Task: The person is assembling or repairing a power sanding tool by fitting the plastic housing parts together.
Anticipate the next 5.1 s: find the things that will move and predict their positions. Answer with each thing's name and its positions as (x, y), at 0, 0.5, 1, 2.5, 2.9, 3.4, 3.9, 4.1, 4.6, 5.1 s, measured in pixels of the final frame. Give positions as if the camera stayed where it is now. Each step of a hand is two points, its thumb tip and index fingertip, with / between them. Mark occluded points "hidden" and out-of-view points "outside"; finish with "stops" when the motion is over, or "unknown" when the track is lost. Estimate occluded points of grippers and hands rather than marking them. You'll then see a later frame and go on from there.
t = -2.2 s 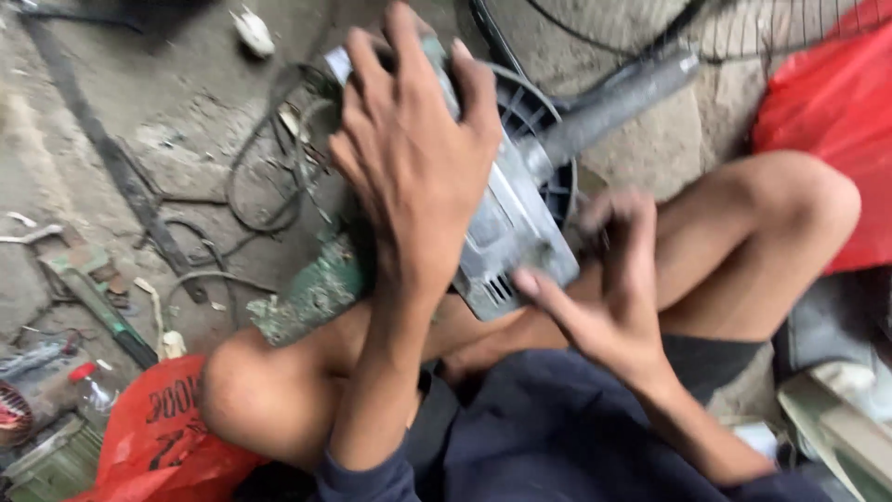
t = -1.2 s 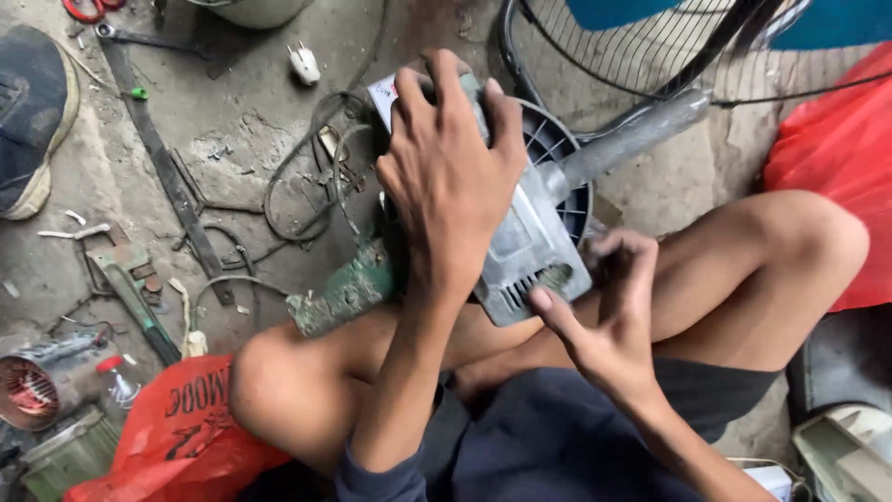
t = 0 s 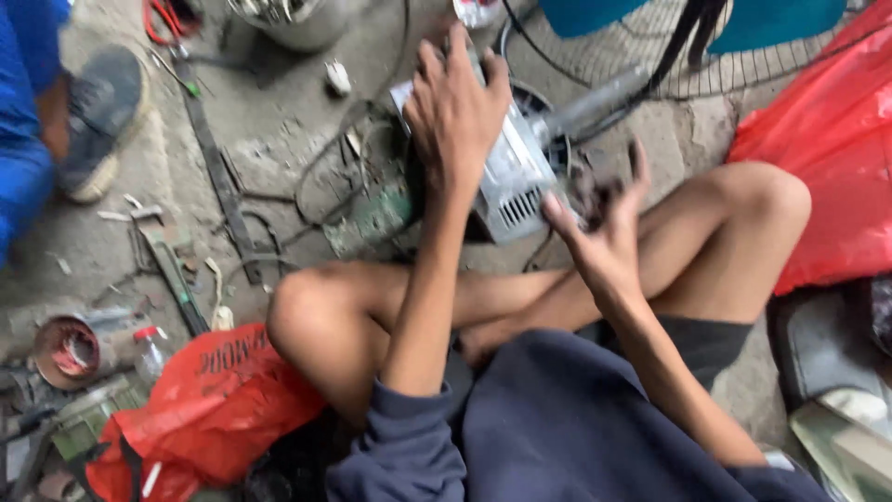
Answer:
grey and green power tool: (495, 156) (507, 162) (510, 157) (511, 157) (507, 144) (497, 147) (493, 143) (501, 140) stops
small piece of sandpaper: (555, 195) (560, 171) (578, 168) (542, 224) (544, 213) (540, 223) (534, 198) (541, 211) (542, 217) (552, 187)
left hand: (494, 58)/(462, 32) (507, 62)/(478, 41) (506, 60)/(479, 44) (514, 66)/(483, 41) (522, 64)/(492, 59) (512, 62)/(485, 59) (512, 66)/(483, 64) (515, 60)/(485, 58) (514, 59)/(483, 58) (520, 60)/(479, 35)
right hand: (544, 198)/(632, 136) (552, 186)/(628, 122) (585, 170)/(616, 124) (507, 223)/(541, 229) (509, 218)/(545, 219) (509, 226)/(540, 226) (514, 213)/(547, 206) (513, 219)/(547, 215) (516, 221)/(549, 217) (525, 201)/(559, 201)

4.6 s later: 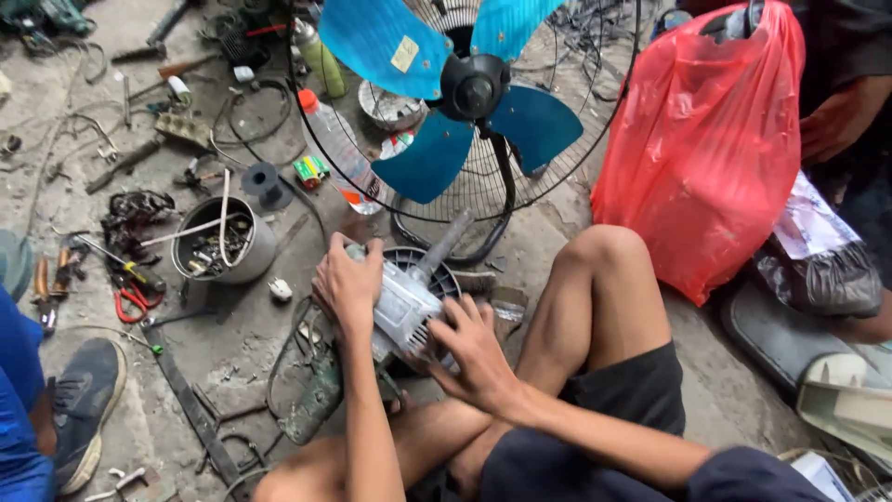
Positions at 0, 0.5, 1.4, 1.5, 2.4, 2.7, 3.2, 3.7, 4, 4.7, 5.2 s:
grey and green power tool: (397, 298) (398, 293) (396, 292) (392, 296) (401, 292) (405, 289) (407, 286) (415, 303) (416, 301) (411, 300) (407, 302)
small piece of sandpaper: (435, 343) (429, 318) (423, 316) (433, 339) (437, 334) (437, 328) (436, 321) (447, 349) (441, 347) (433, 334) (439, 348)
right hand: (420, 355)/(436, 342) (417, 338)/(436, 327) (413, 334)/(428, 319) (414, 345)/(432, 333) (411, 343)/(437, 332) (411, 333)/(441, 328) (419, 339)/(441, 329) (424, 360)/(446, 344) (416, 355)/(447, 347) (410, 350)/(440, 342) (422, 357)/(435, 345)

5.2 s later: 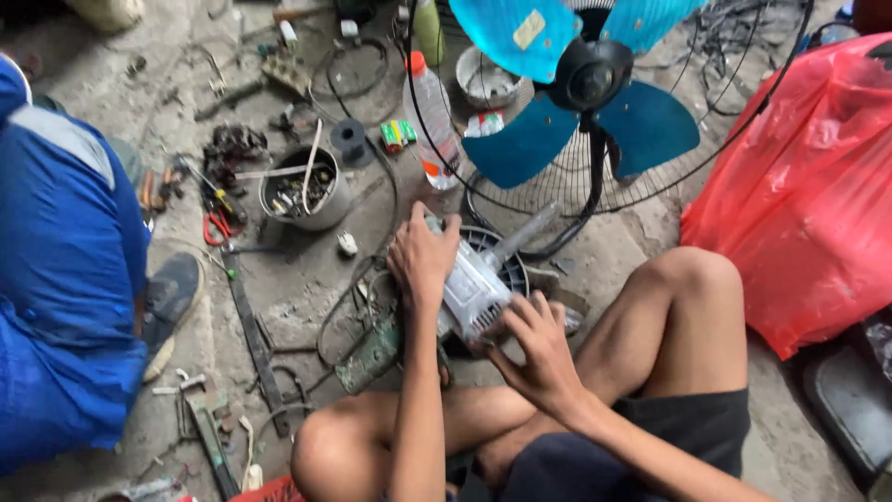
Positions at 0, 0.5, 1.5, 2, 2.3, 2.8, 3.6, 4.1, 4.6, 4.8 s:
grey and green power tool: (466, 282) (459, 272) (462, 280) (459, 271) (461, 279) (464, 294) (455, 307) (448, 303) (455, 296) (456, 298)
small piece of sandpaper: (496, 332) hidden hidden hidden hidden hidden (523, 316) (502, 343) (496, 319) (507, 336)
left hand: (450, 216)/(430, 219) (447, 218)/(429, 216) (449, 223)/(425, 213) (449, 220)/(429, 218) (449, 222)/(428, 220) (457, 266)/(399, 239) (500, 378)/(392, 301) (497, 352)/(397, 301) (508, 370)/(408, 294) (507, 369)/(414, 294)
right hand: (477, 336)/(494, 328) (462, 317)/(481, 307) (467, 345)/(472, 325) (466, 334)/(476, 323) (468, 357)/(477, 339) (525, 288)/(528, 272) (516, 327)/(519, 309) (479, 361)/(507, 350) (472, 331)/(495, 323) (478, 342)/(510, 336)

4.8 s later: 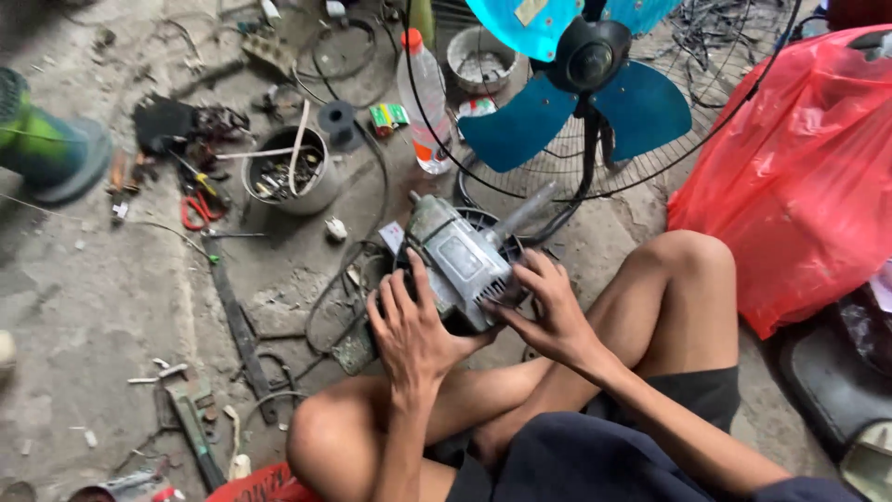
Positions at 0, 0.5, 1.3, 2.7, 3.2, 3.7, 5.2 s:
grey and green power tool: (457, 257) (456, 273) (467, 267) stops
small piece of sandpaper: (507, 293) (517, 284) (505, 337) (499, 337) (500, 295) (480, 310) (481, 324)
left hand: (507, 327)/(414, 255) (508, 343)/(407, 269) (500, 359)/(496, 346) (487, 347)/(486, 336) (465, 211)/(405, 192) (460, 224)/(426, 206) (457, 231)/(430, 216)
right hand: (479, 300)/(511, 292) (510, 292)/(516, 281) (514, 349)/(515, 338) (511, 336)/(506, 325) (489, 304)/(501, 289) (482, 303)/(513, 267) (485, 320)/(523, 268)

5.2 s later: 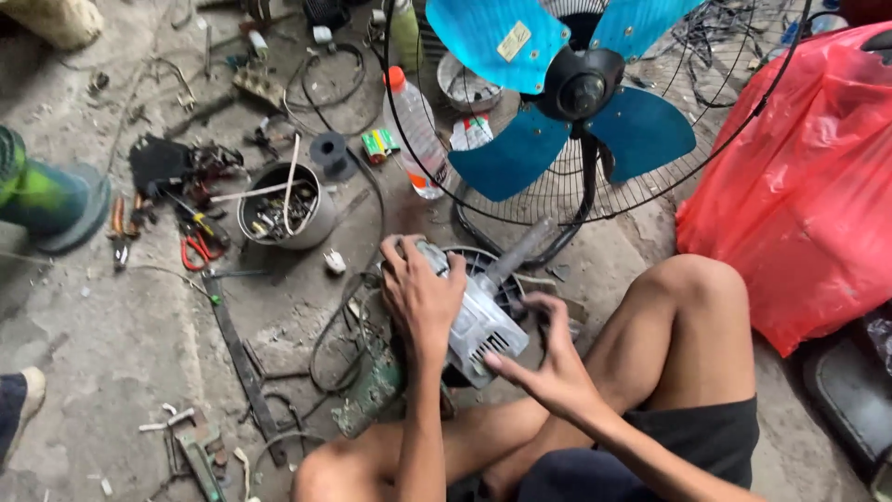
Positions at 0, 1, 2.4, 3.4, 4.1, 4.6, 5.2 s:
small piece of sandpaper: (484, 361) (488, 358) (495, 350) (483, 351) (506, 366) (494, 352) (493, 354)
right hand: (488, 358)/(525, 299) (482, 347)/(524, 285) (486, 343)/(526, 283) (489, 346)/(530, 287) (496, 359)/(552, 274) (493, 348)/(539, 267) (498, 351)/(534, 272)

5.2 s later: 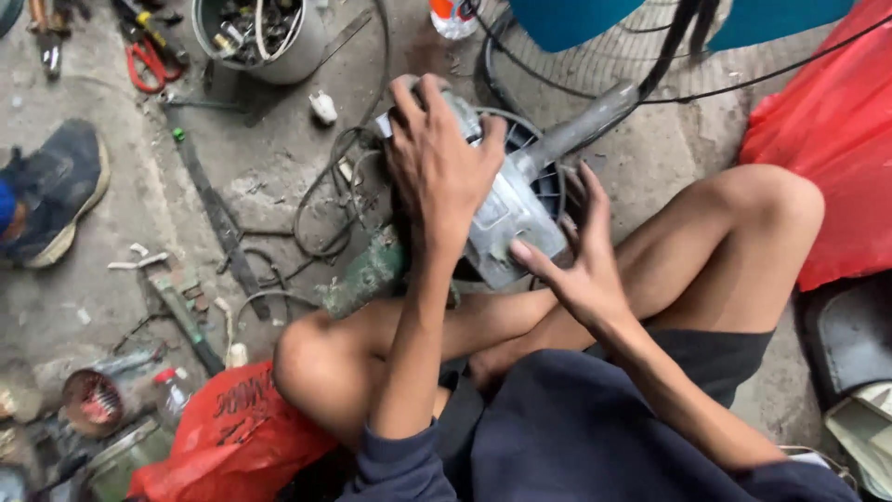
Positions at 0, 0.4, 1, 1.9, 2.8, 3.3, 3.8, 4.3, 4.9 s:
grey and green power tool: (495, 202) (492, 205) (489, 195) (488, 197) (481, 189) (474, 217) (472, 164) stops
small piece of sandpaper: (509, 251) (508, 256) (507, 245) (525, 235) (543, 238) (611, 225) (624, 198) (618, 198) (578, 216)
left hand: (487, 116)/(438, 92) (486, 116)/(439, 93) (483, 114)/(433, 90) (488, 127)/(449, 100) (483, 118)/(445, 87) (468, 129)/(422, 105) (562, 251)/(538, 174) (560, 305)/(553, 233) (536, 297)/(535, 240)
right hand: (516, 249)/(581, 161) (515, 252)/(584, 166) (516, 246)/(576, 158) (522, 232)/(587, 154) (553, 232)/(561, 252) (619, 232)/(633, 238) (629, 213)/(636, 218) (623, 217)/(635, 207) (589, 231)/(591, 213)

